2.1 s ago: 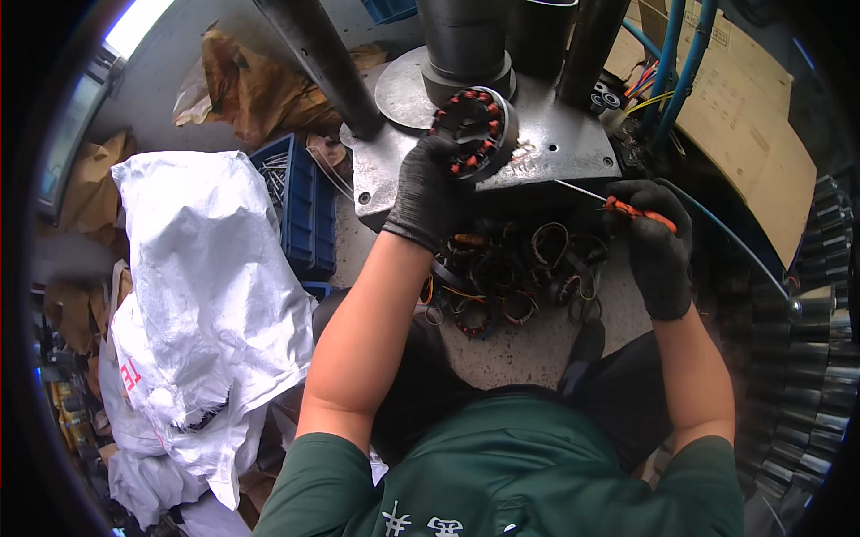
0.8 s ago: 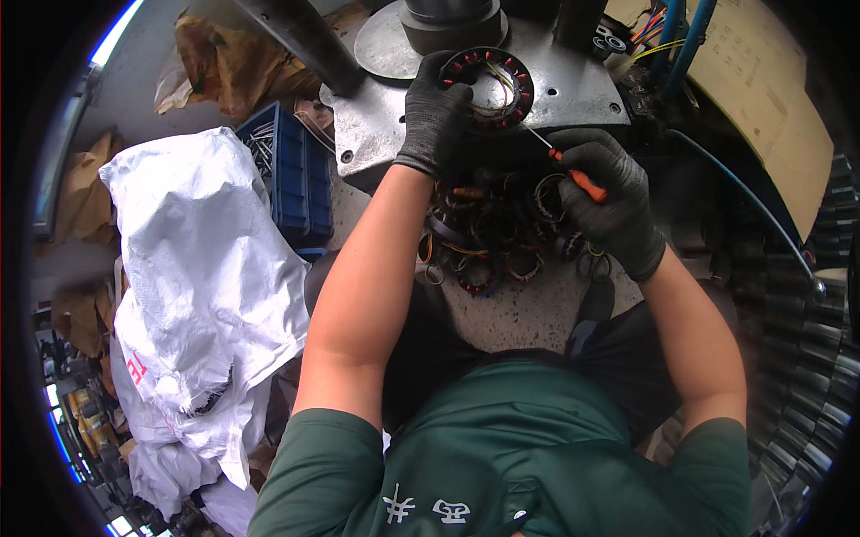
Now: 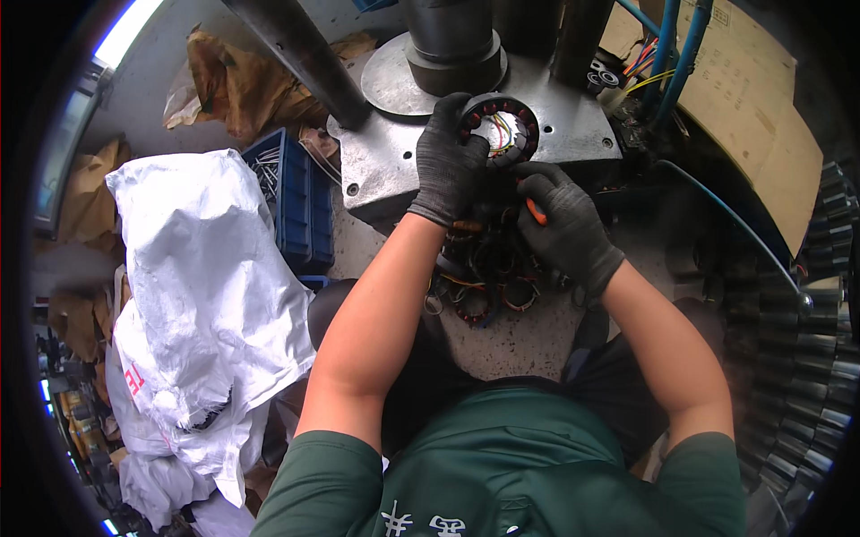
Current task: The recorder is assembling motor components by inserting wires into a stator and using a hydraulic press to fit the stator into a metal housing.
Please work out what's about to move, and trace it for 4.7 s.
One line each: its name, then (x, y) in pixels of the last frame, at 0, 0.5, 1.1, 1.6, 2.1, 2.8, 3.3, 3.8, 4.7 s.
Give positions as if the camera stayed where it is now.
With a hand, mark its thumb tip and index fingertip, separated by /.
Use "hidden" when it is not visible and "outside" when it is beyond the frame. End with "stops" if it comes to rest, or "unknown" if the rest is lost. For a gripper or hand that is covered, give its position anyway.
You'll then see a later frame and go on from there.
orange-handled screwdriver: (528, 203) (534, 199) (538, 188) (541, 198) (544, 197) (531, 195) (535, 202) (532, 189) (540, 174)
right hand: (526, 211)/(526, 192) (533, 213)/(533, 197) (534, 205)/(533, 185) (544, 218)/(544, 199) (549, 216)/(549, 197) (530, 207)/(533, 187) (535, 220)/(535, 199) (532, 202)/(532, 183) (542, 185)/(541, 167)

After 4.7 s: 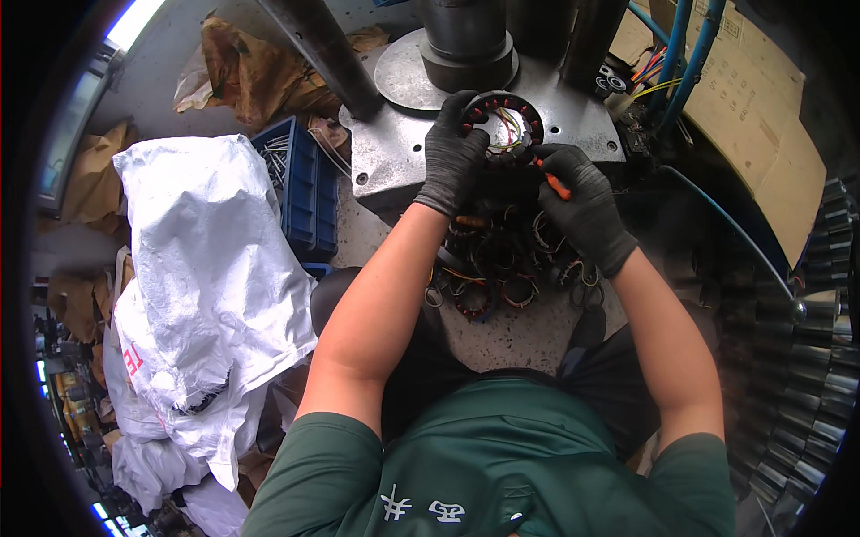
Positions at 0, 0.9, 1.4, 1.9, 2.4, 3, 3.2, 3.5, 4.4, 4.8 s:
orange-handled screwdriver: (544, 172) (571, 179) (563, 169) (547, 184) (557, 194) (559, 177) (560, 175) (561, 173) (559, 166) (563, 176)
left hand: (476, 134)/(472, 97) (491, 115)/(484, 84) (501, 109)/(490, 81) (496, 108)/(496, 79) (500, 109)/(498, 79) (493, 106)/(495, 78) (494, 106)/(496, 79) (489, 103)/(485, 77) (486, 108)/(490, 79) (495, 109)/(492, 80)
right hand: (546, 183)/(546, 165) (573, 198)/(578, 178) (563, 184)/(566, 166) (542, 188)/(543, 169) (553, 199)/(546, 183) (561, 193)/(557, 173) (563, 192)/(559, 172) (568, 194)/(562, 177) (560, 182)/(558, 163) (562, 193)/(561, 172)

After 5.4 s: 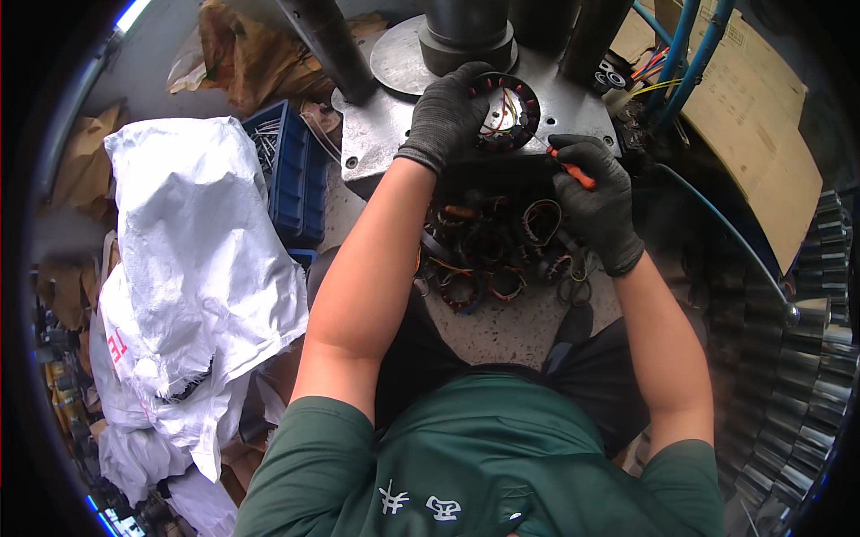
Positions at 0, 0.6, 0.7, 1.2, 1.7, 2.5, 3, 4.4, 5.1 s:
motor stator with copper windings and colored wires: (501, 111) (501, 113) (504, 113) (518, 118) (517, 115) (504, 112) (507, 114) (531, 118) (513, 110)
orange-handled screwdriver: (560, 160) (559, 163) (562, 162) (551, 169) (553, 178) (570, 170) (565, 170) (544, 179) (571, 170)
left hand: (490, 98)/(488, 69) (479, 101)/(488, 69) (480, 101)/(490, 69) (508, 115)/(509, 71) (529, 139)/(490, 100) (485, 113)/(477, 85) (484, 117)/(480, 84) (500, 117)/(493, 80) (489, 111)/(480, 79)
right hand: (556, 176)/(557, 156) (562, 181)/(560, 160) (561, 180)/(560, 160) (540, 175)/(541, 156) (544, 182)/(544, 162) (566, 184)/(574, 167) (560, 185)/(566, 167) (545, 180)/(539, 159) (571, 186)/(569, 169)

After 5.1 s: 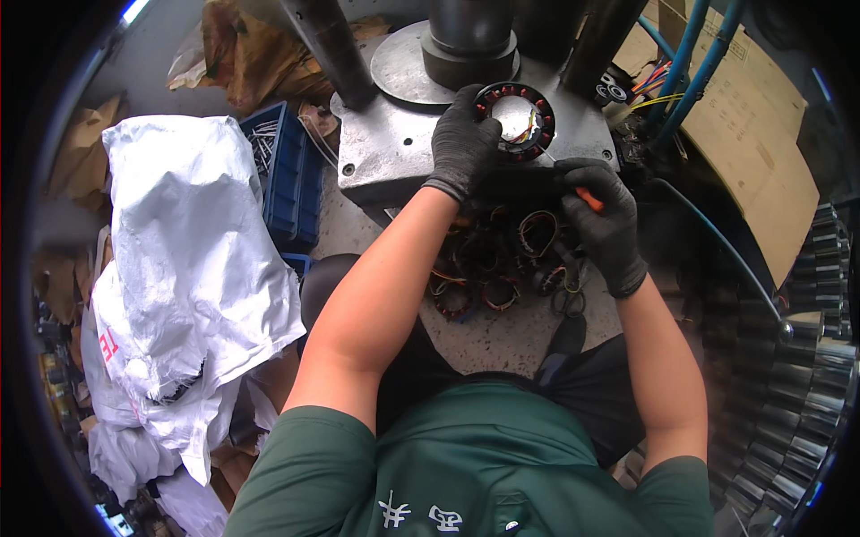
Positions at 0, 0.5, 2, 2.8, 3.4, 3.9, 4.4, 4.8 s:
orange-handled screwdriver: (571, 184) (548, 196) (588, 180) (591, 165) (599, 154) (597, 148) (589, 132) (584, 142)
right hand: (570, 200)/(569, 183) (545, 195)/(539, 179) (580, 193)/(585, 180) (583, 182)/(586, 168) (634, 160)/(621, 146) (611, 157)/(598, 143) (619, 120)/(607, 115) (626, 130)/(602, 127)

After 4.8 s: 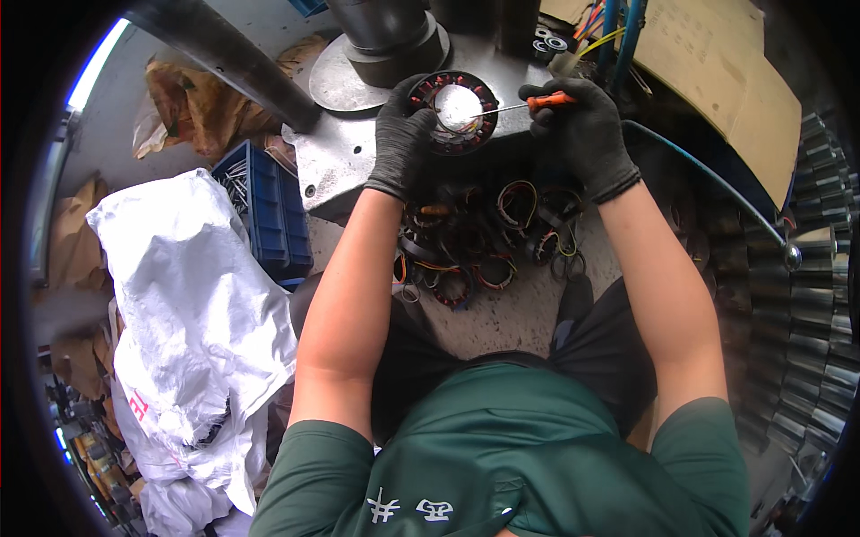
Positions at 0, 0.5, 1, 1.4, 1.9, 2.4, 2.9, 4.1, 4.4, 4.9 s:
motor stator with copper windings and colored wires: (454, 111) (478, 130) (482, 146) (477, 161) (475, 167) (492, 175) (503, 175) (501, 143) (385, 84) (263, 101)
orange-handled screwdriver: (529, 103) (548, 143) (542, 156) (540, 169) (572, 147) (562, 201) (576, 196) (592, 138) (580, 133) (542, 132)
left hand: (431, 116)/(430, 78) (466, 136)/(445, 94) (473, 156)/(449, 106) (468, 171)/(448, 115) (461, 169)/(448, 121) (467, 173)/(461, 119) (423, 156)/(455, 101) (501, 224)/(477, 112) (362, 113)/(400, 93) (278, 121)/(302, 94)
right hand: (570, 79)/(545, 82) (511, 146)/(529, 103) (524, 157)/(526, 121) (506, 168)/(516, 140) (542, 153)/(546, 136) (528, 240)/(524, 136) (535, 239)/(533, 132) (554, 142)/(536, 95) (597, 76)/(576, 70) (551, 148)/(549, 128)

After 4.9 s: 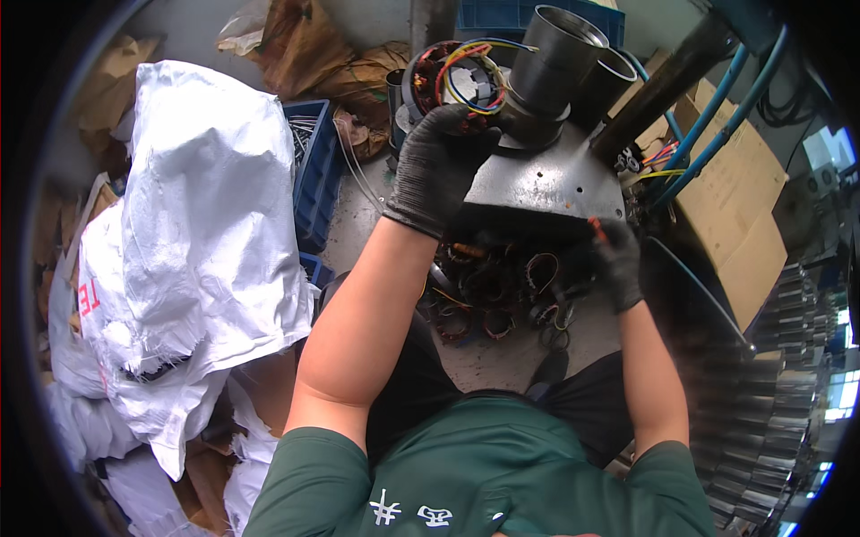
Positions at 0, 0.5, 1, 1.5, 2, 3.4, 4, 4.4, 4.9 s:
motor stator with copper windings and colored wires: (450, 85) (466, 77) (469, 72) (554, 127) (589, 231) (612, 244) (665, 232) (607, 237) (629, 231)
orange-handled screwdriver: (595, 224) (599, 194) (596, 175) stops
left hand: (459, 111)/(478, 103) (481, 109)/(493, 97) (476, 98)/(498, 85) (529, 167)/(549, 154) (565, 239)/(558, 190) (585, 244)/(592, 227) (572, 255)/(569, 235) (592, 236)/(584, 212) (596, 252)/(595, 227)
right hand: (597, 238)/(602, 223) (606, 202)/(603, 192) (586, 214)/(579, 203) (605, 178)/(601, 163) (608, 244)/(594, 217) (617, 252)/(619, 237) (666, 245)/(661, 232) (627, 255)/(625, 231) (644, 243)/(633, 222)

